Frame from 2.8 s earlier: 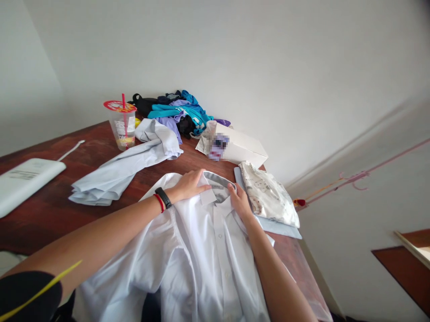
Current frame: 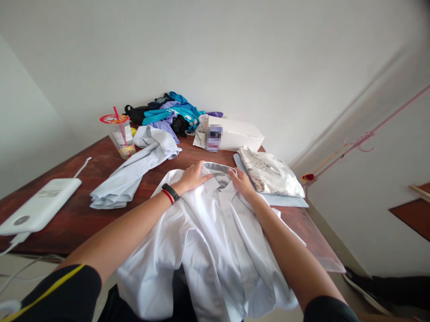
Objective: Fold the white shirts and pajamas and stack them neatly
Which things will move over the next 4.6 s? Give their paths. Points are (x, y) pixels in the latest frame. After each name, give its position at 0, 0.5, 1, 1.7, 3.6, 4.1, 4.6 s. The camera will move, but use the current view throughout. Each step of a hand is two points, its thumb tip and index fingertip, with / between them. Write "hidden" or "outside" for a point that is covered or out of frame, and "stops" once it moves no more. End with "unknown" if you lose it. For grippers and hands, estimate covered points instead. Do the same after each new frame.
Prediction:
left hand: (212, 176)/(207, 163) (212, 174)/(209, 160) (210, 167)/(206, 158) (208, 162)/(203, 153) (198, 163)/(192, 156) (195, 155)/(188, 152) (192, 156)/(186, 155)
right hand: (228, 169)/(228, 175) (228, 168)/(229, 176) (247, 207)/(249, 206) (307, 246)/(287, 235) outside/(323, 287) unknown

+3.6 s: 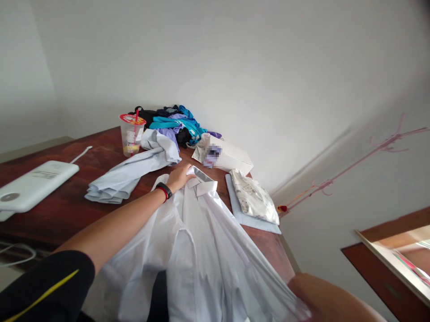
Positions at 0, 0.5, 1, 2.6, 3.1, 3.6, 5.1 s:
white collared long-sleeve shirt: (202, 250) (204, 247) (203, 242) (204, 239) (215, 239) (215, 238) (199, 230)
left hand: (195, 175)/(192, 168) (195, 167)/(190, 163) (192, 168)/(186, 165) (222, 179)/(219, 179) (229, 184)/(226, 178) (221, 184)/(221, 197) (203, 201)/(209, 193)

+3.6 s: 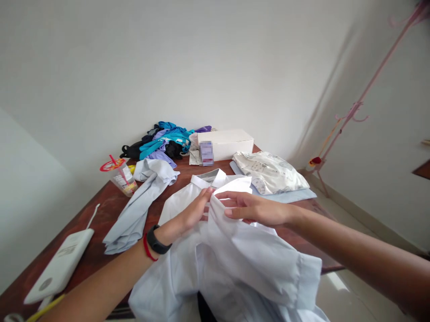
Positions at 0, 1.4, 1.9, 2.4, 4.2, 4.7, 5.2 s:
white collared long-sleeve shirt: (225, 250) (212, 243) (219, 241) (221, 236) (217, 248) (221, 246) (222, 247)
left hand: (212, 187)/(223, 197) (203, 212)/(210, 198) unknown
right hand: (223, 215)/(211, 200) (229, 192)/(223, 192) (245, 178)/(242, 181) (244, 166)/(247, 168) (239, 166)/(237, 161) (231, 214)/(223, 202) (239, 196)/(238, 195)

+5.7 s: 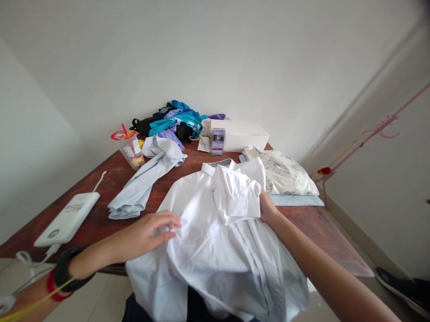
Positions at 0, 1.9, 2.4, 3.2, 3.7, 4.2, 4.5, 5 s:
white collared long-sleeve shirt: (218, 233) (212, 229) (213, 221) (214, 226) (213, 228) (211, 231) stops
left hand: (171, 235)/(178, 229) (200, 172)/(190, 175) (195, 152)/(193, 156) (192, 258)/(177, 282) (172, 265)/(168, 273) (163, 284)/(153, 265) (164, 314)/(166, 293) (147, 303)/(156, 290)
right hand: (246, 187)/(244, 187) (245, 188)/(241, 190) (238, 188)/(235, 189) (236, 187)/(233, 190) (236, 188)/(235, 190) (236, 187)/(235, 188) stops

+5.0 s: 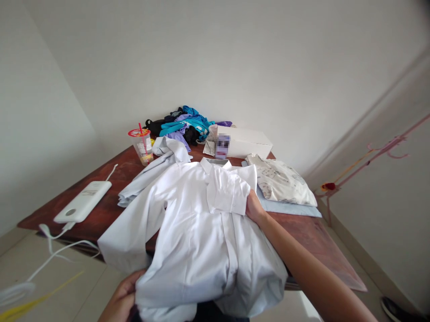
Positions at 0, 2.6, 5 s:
white collared long-sleeve shirt: (208, 228) (207, 233) (202, 221)
right hand: (238, 186)/(235, 188) (265, 222)/(264, 201) unknown

